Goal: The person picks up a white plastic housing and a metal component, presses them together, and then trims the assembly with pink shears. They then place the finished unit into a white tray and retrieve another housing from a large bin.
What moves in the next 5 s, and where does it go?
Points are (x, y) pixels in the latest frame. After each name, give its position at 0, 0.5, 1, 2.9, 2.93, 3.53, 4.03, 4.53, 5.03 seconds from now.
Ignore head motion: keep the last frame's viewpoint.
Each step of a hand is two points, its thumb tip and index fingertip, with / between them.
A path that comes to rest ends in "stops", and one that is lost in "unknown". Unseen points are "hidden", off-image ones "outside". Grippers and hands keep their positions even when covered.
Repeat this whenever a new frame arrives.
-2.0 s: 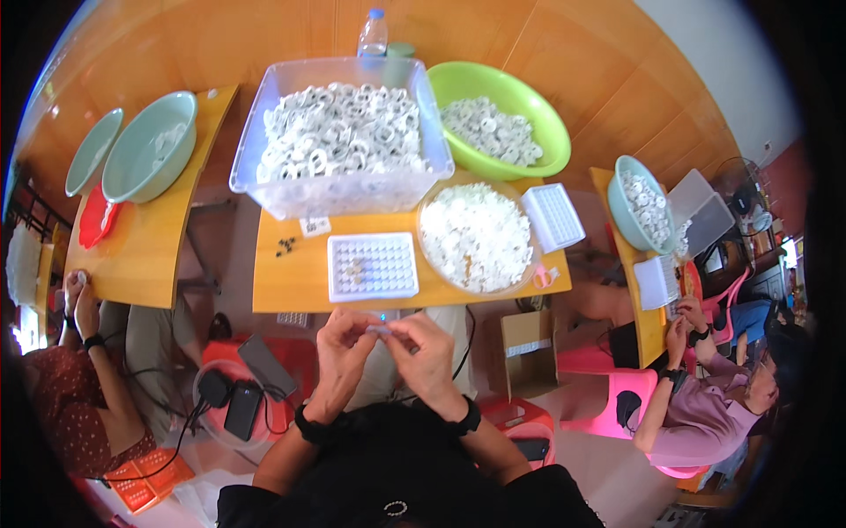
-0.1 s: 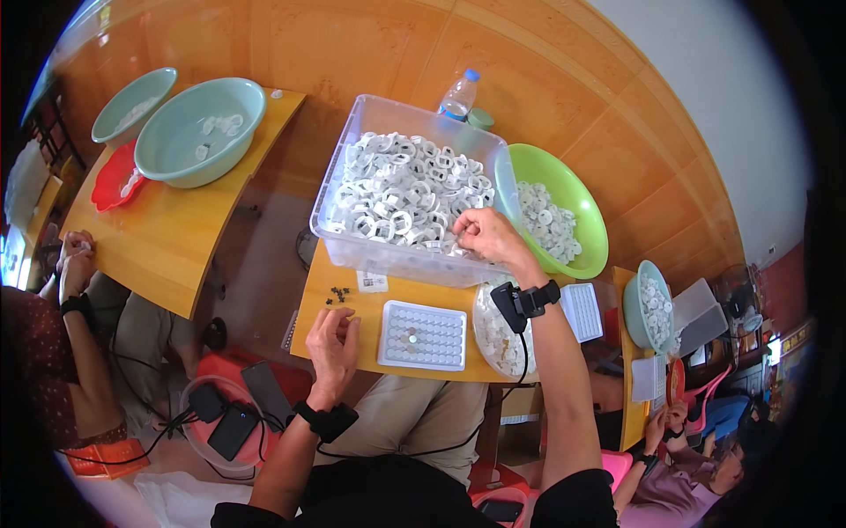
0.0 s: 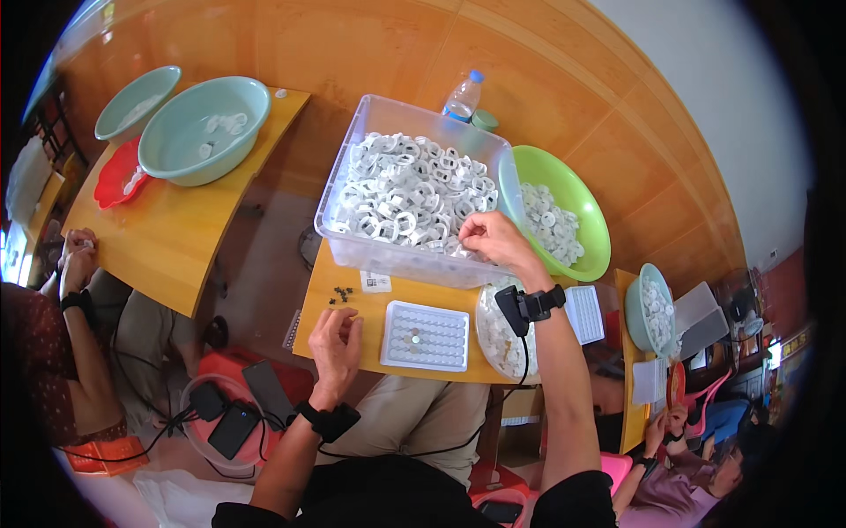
white round plastic housing: hidden (456, 239) (464, 236) (382, 375) (382, 375) (401, 383) (396, 386) (384, 382) (398, 385)
left hand: (357, 321)/(352, 315) (357, 317)/(354, 312) (356, 316)/(353, 311) (366, 371)/(381, 362) (368, 372)/(382, 362) (391, 383)/(401, 371) (384, 383)/(396, 372) (370, 380)/(383, 368) (382, 382)/(395, 372)
right hand: (462, 247)/(461, 238) (483, 229)/(473, 224) (462, 239)/(457, 228) (425, 325)/(423, 322) (427, 329)/(426, 325) (418, 388)/(419, 384) (423, 391)/(422, 386) (413, 343)/(421, 343) (417, 388)/(422, 385)

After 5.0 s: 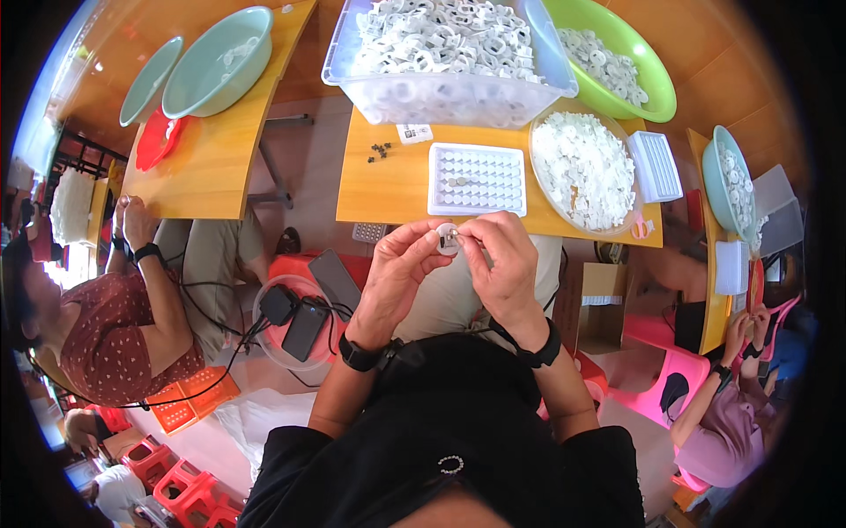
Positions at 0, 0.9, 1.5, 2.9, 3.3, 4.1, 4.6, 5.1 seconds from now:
white round plastic housing: (448, 239) (460, 246) (473, 258) (457, 252) (461, 249) (465, 251) (465, 255) (466, 259)
small white plastic cover: hidden hidden hidden (587, 187) (576, 190) (482, 248) (469, 257) hidden
left hand: (427, 234)/(442, 222) (448, 243)/(456, 233) (462, 257)/(467, 247) (443, 244)/(451, 239) (443, 240)/(454, 234) (447, 244)/(457, 235) (452, 248)/(462, 239) (456, 251)/(465, 242)
right hand: (466, 237)/(470, 231) (469, 246)/(472, 242) (486, 246)/(491, 241) (592, 176)/(587, 166) (581, 193)/(572, 179) (492, 254)/(487, 238) (480, 262)/(476, 250) (479, 262)/(477, 253)

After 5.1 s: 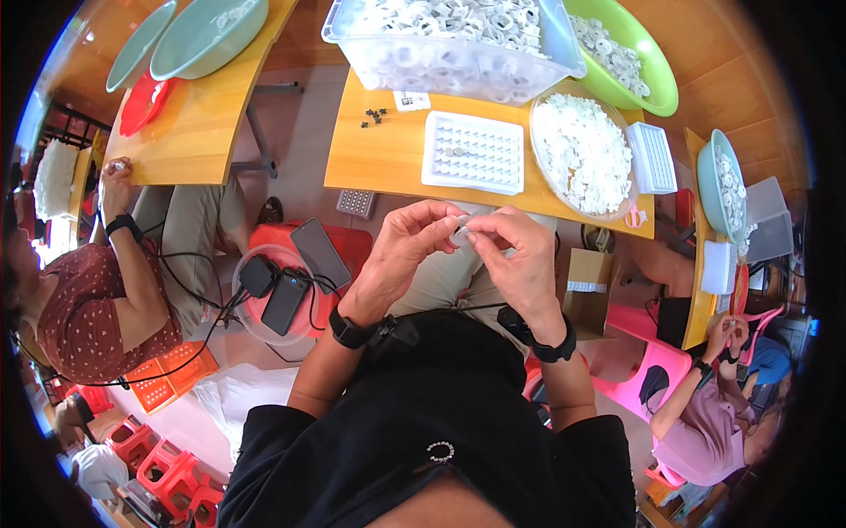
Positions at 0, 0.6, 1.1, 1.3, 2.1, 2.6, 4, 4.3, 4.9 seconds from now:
white round plastic housing: (460, 231) (469, 227) (469, 229) (467, 231) (474, 224) (473, 224) (481, 217) (478, 216) (625, 68)
left hand: (451, 223)/(460, 214) (467, 228)/(468, 215) (466, 229)/(467, 223) (464, 228)/(466, 217) (458, 236)/(478, 210) (456, 230)/(477, 210) (473, 224)/(476, 209) (469, 222)/(474, 212) (397, 162)/(397, 155)
right hand: (474, 235)/(472, 226) (479, 232)/(482, 220) (476, 231)/(481, 230) (475, 227)/(477, 225) (476, 231)/(483, 208) (474, 230)/(482, 217) (488, 229)/(492, 209) (487, 224)/(492, 210) (628, 79)/(627, 63)

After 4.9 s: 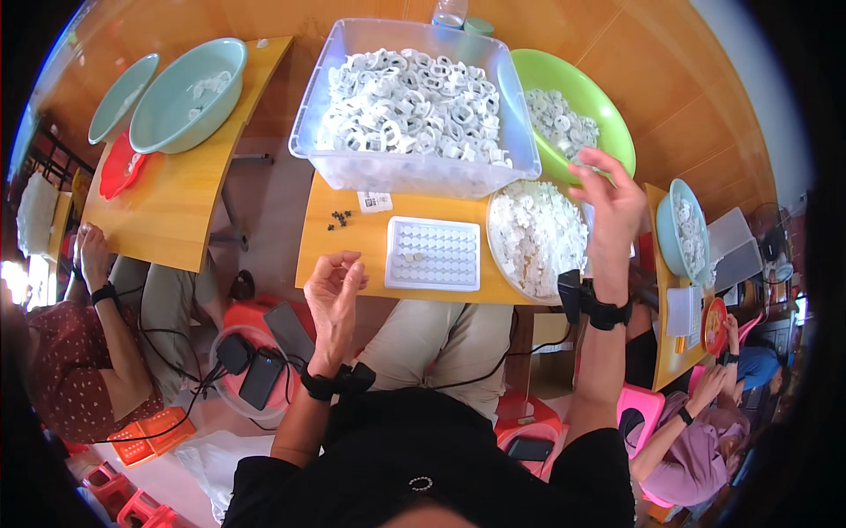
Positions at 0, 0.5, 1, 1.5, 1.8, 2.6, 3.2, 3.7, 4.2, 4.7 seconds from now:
white round plastic housing: hidden (456, 148) (466, 155) (411, 317) (390, 303) (401, 301) (411, 305) (391, 306) (430, 321) (439, 344)
pink-handled scissors: (592, 287) (592, 287) (592, 287) (592, 287) (592, 287) (592, 287) (592, 287) (592, 287) (586, 278) (581, 339)
left hand: (362, 266)/(361, 258) (356, 252)/(354, 245) (346, 256)/(347, 247) (402, 312)/(415, 297) (378, 301)/(392, 287) (381, 295)/(398, 285) (384, 296)/(413, 292) (370, 296)/(396, 296) (413, 308)/(435, 309) (450, 330)/(463, 328)
right hand: (581, 171)/(582, 154) (469, 148)/(469, 146) (476, 159)/(473, 142) (422, 309)/(418, 301) (429, 258)/(426, 250) (418, 304)/(415, 299) (446, 267)/(449, 261) (549, 293)/(551, 289) (586, 278)/(591, 278) (576, 346)/(583, 341)

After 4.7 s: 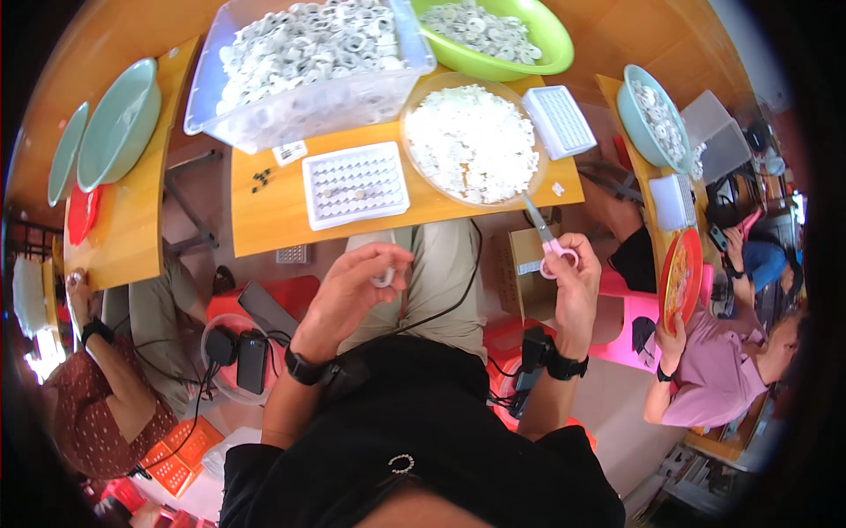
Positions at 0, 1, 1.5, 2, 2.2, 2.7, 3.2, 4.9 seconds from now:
white round plastic housing: (382, 276) (390, 287) (402, 296) (387, 276) (393, 278) (397, 272) (395, 273) (385, 279)
pink-handled scissors: (550, 243) (413, 275) (436, 260) (477, 278) (445, 290) (456, 284) (451, 287) (433, 291)
left hand: (385, 257)/(405, 253) (425, 288)/(423, 293) (436, 292)/(436, 303) (385, 261)/(403, 260) (393, 263)/(409, 255) (394, 278)/(405, 255) (395, 287)/(399, 254) (378, 285)/(387, 257)
right hand: (548, 252)/(555, 246) (430, 263)/(422, 260) (436, 254)/(419, 238) (441, 279)/(434, 258) (425, 293)/(412, 276) (435, 283)/(420, 267) (432, 285)/(418, 269) (419, 292)/(409, 284)

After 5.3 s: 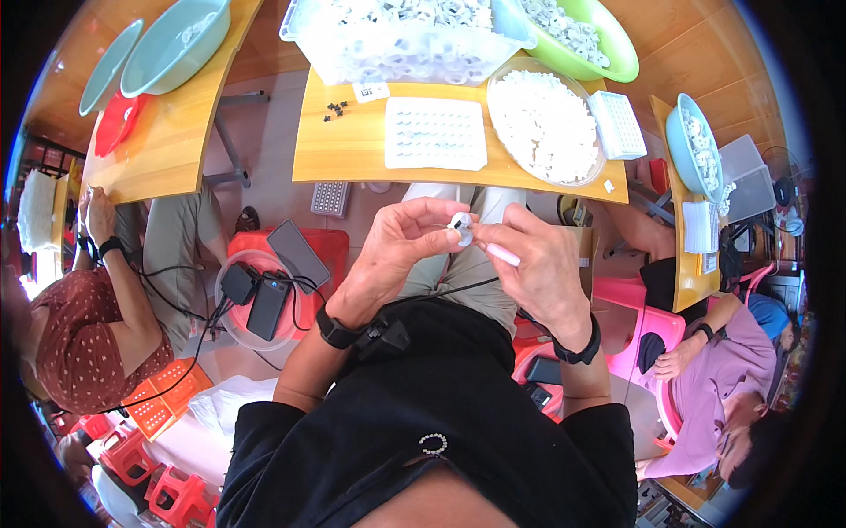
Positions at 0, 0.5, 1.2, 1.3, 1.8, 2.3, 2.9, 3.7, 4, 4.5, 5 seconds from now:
white round plastic housing: (460, 228) (461, 237) (467, 220) (465, 217) (463, 225) (442, 222) (450, 220) (466, 190) (431, 188) (385, 169) (396, 171)
pink-handled scissors: (496, 249) (475, 267) (547, 243) (549, 242) (492, 240) (476, 235) (487, 232) (609, 212) (610, 188) (602, 165) (602, 165)
left hand: (456, 237)/(464, 212) (460, 251)/(467, 226) (457, 221)/(471, 194) (457, 219)/(471, 193) (481, 252)/(483, 204) (457, 222)/(462, 214) (461, 210)/(466, 209) (458, 177)/(477, 170) (418, 183)/(431, 167) (371, 172)/(384, 148) (376, 172)/(390, 150)
right hand: (488, 248)/(481, 232) (487, 264)/(487, 248) (537, 232)/(528, 222) (543, 227)/(530, 217) (500, 224)/(509, 207) (492, 231)/(484, 220) (485, 260)/(509, 242) (602, 228)/(604, 233) (610, 198)/(614, 201) (509, 166)/(511, 159) (451, 150)/(452, 146)

